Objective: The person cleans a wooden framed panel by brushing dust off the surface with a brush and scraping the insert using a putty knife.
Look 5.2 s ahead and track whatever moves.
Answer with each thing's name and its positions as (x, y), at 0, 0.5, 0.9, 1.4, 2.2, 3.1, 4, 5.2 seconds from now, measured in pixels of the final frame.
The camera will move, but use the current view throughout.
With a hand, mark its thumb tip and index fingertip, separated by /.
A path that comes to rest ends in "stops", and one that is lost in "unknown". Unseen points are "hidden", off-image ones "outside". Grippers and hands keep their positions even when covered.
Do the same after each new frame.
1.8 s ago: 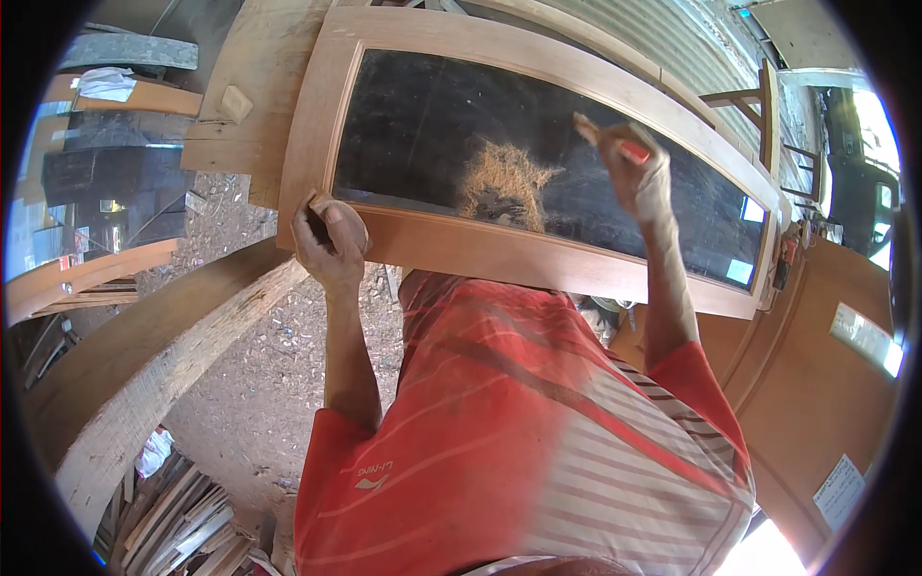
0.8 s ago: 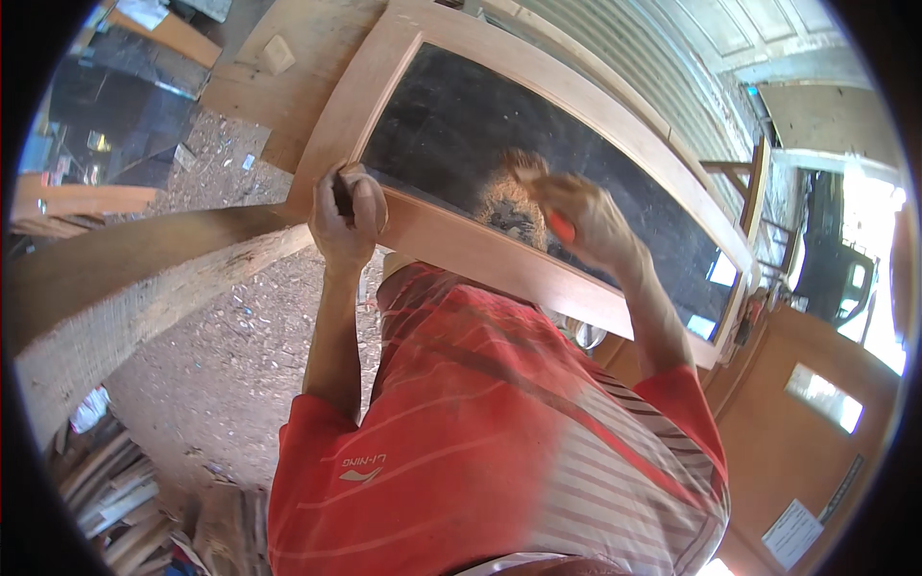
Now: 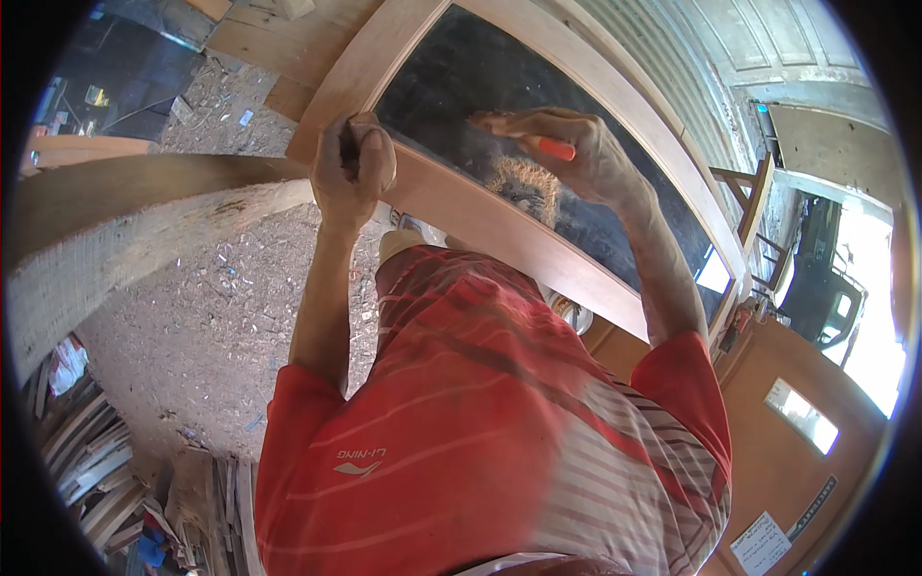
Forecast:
paintbrush with red-tipped handle: (521, 135) (528, 188) (554, 136) (608, 157) (574, 168) (594, 210) (662, 205) (693, 375)
folded sandpaper: (370, 153) (360, 270) (401, 319) (395, 336) (338, 221) (367, 130) stops
left hand: (368, 136)/(348, 117) (340, 268)/(326, 252) (382, 312)/(391, 313) (376, 328)/(392, 335) (321, 211)/(304, 193) (349, 111)/(338, 92) (353, 114)/(341, 94) (342, 108)/(324, 99)
right hand: (533, 152)/(516, 134) (549, 205)/(530, 191) (557, 153)/(533, 142) (608, 163)/(593, 150) (574, 183)/(566, 163) (581, 227)/(583, 201) (653, 201)/(653, 203) (688, 377)/(691, 374)

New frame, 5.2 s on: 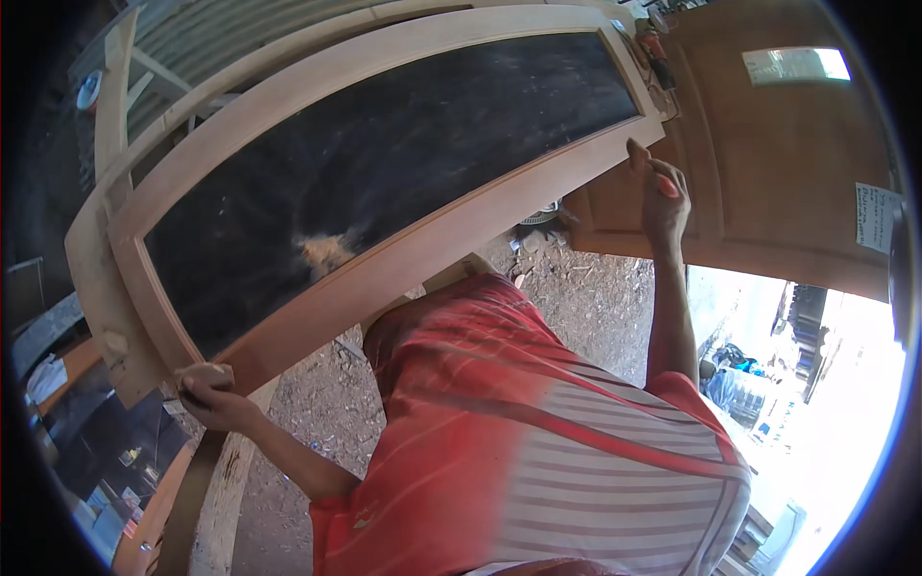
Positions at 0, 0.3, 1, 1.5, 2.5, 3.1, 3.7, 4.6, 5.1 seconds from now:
paintbrush with red-tipped handle: (650, 167) (651, 125) stops
folded sandpaper: (206, 376) (269, 368) (467, 173) (533, 102) stops
metal putty knife: (631, 48) (631, 48) (637, 57) (649, 62) (340, 245) (317, 287) (387, 318) (352, 246) (322, 259)
left hand: (186, 378)/(182, 373) (243, 378)/(239, 369) (447, 177)/(416, 176) (521, 94)/(495, 86) (333, 259)/(287, 252) (338, 352)/(307, 371) (430, 339)/(414, 345) (315, 285)/(297, 280) (315, 282)/(298, 276)
right hand: (650, 171)/(650, 163) (644, 137)/(646, 121) (627, 69)/(630, 66) (629, 58)/(629, 53) (380, 227)/(355, 223) (350, 265)/(324, 273) (416, 277)/(390, 293) (381, 223)/(363, 227) (351, 238)/(328, 244)

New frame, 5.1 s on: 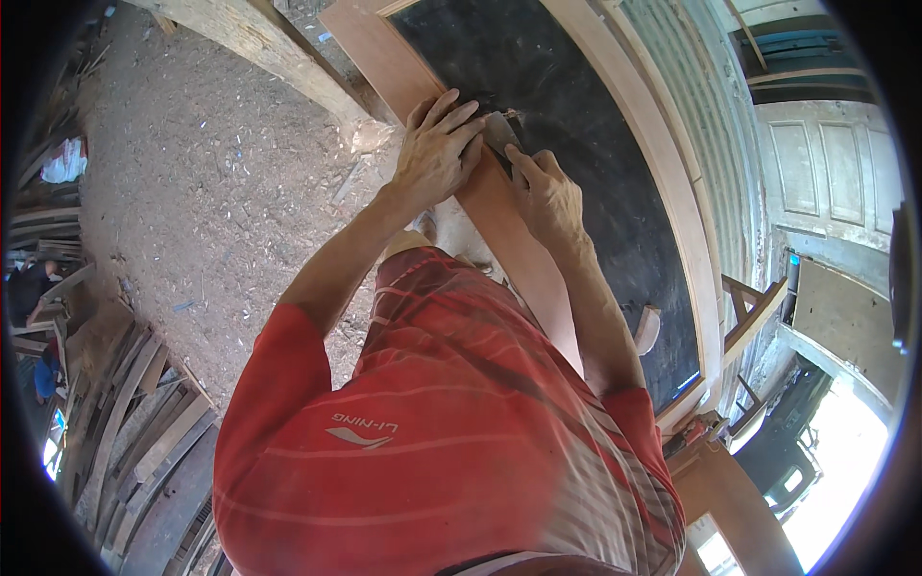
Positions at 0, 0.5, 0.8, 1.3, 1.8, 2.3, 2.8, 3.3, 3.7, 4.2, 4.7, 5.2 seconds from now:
folded sandpaper: (647, 330) (647, 330) (647, 330) (647, 330) (647, 330) (647, 330) (647, 330) (647, 330) (647, 330) (647, 330) (640, 328) (619, 225)
metal putty knife: (507, 145) (434, 146) (521, 162) (514, 152) (469, 100) (545, 169) (498, 101) (387, 214) (555, 303) (607, 435) (611, 448) (627, 389)
left hand: (474, 139)/(481, 122) (396, 204)/(383, 182) (422, 240)/(413, 221) (470, 148)/(466, 105) (419, 134)/(397, 91) (458, 201)/(458, 177) (483, 119)/(474, 64) (356, 265)/(351, 270) (386, 253)/(377, 252) (544, 370)/(546, 357) (628, 329)/(661, 321) (610, 234)/(624, 212)
right hand: (519, 175)/(512, 152) (469, 192)/(456, 179) (531, 192)/(525, 175) (530, 180)/(526, 165) (490, 132)/(478, 107) (559, 201)/(557, 181) (506, 124)/(504, 106) (405, 225)/(400, 211) (549, 330)/(551, 313) (593, 446)/(593, 435) (599, 454)/(599, 446) (625, 406)/(628, 402)

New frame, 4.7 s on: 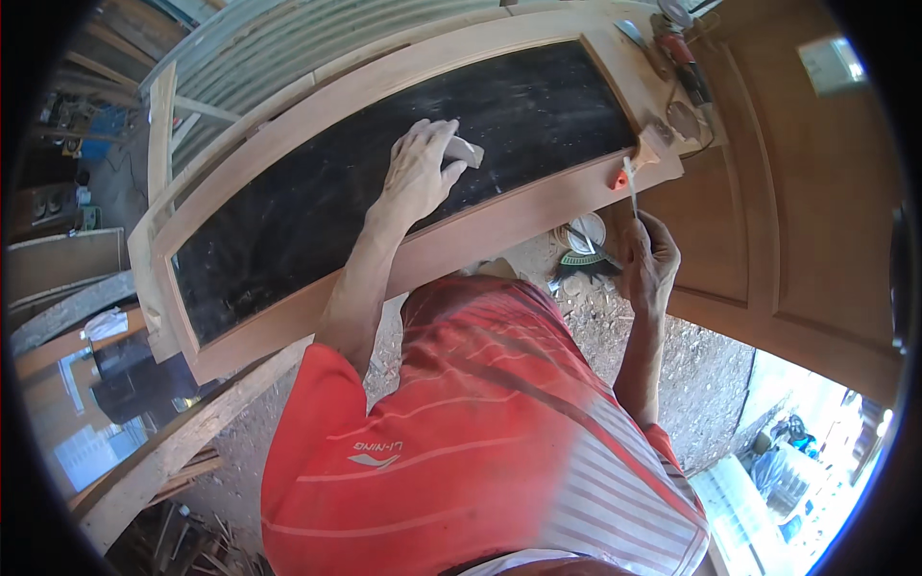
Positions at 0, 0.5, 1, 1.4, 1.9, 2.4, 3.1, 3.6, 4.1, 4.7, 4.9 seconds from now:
folded sandpaper: (457, 150) (336, 184) (256, 260) stops
metal putty knife: (634, 199) (541, 170) (519, 170) (519, 168) (520, 169) (486, 182) (470, 191) (487, 158) (475, 153) (473, 131) (469, 125)
left hand: (457, 165)/(450, 121) (342, 195)/(322, 180) (265, 256)/(246, 265) stops
right hand: (632, 221)/(628, 213) (563, 175)/(564, 167) (540, 164)/(550, 159) (538, 165)/(544, 161) (540, 164)/(548, 159) (513, 180)/(495, 177) (511, 188)/(494, 183) (507, 157)/(501, 153) (502, 154)/(492, 149) (496, 132)/(485, 125) (495, 128)/(484, 123)

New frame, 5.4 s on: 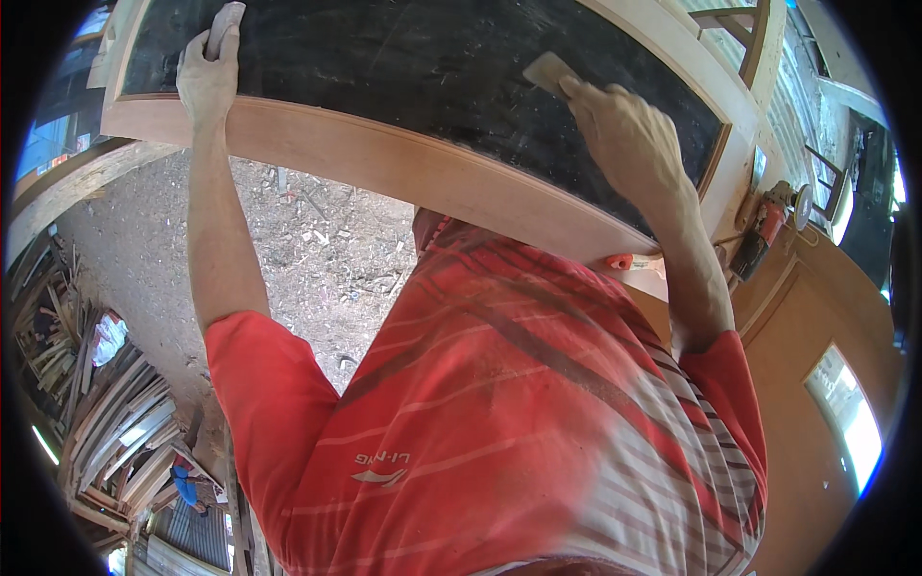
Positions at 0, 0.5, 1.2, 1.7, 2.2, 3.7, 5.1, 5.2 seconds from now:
metal putty knife: (559, 81) (531, 96) (557, 118) (574, 105) (574, 90) (524, 34) (526, 142) (532, 141)
right hand: (581, 111)/(575, 92) (565, 130)/(554, 110) (590, 155)/(580, 132) (593, 133)/(590, 119) (593, 114)/(586, 96) (548, 67)/(537, 40) (553, 169)/(529, 141) (563, 172)/(540, 144)

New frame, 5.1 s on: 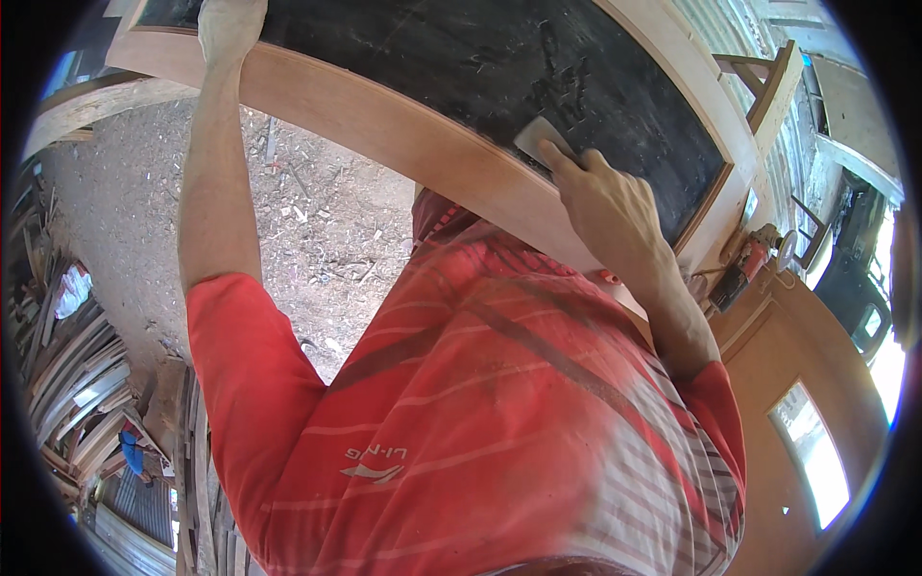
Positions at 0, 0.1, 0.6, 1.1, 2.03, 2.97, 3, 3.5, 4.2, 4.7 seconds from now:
metal putty knife: (549, 147) (554, 147) (552, 146) (536, 145) (539, 149) (559, 161) (556, 161) (552, 160) (568, 170) (542, 144)
right hand: (570, 178)/(551, 146) (579, 182)/(560, 151) (582, 187)/(560, 151) (574, 190)/(550, 153) (572, 187)/(554, 156) (599, 201)/(574, 168) (595, 199)/(569, 165) (584, 199)/(560, 164) (577, 197)/(566, 163) (576, 181)/(554, 150)

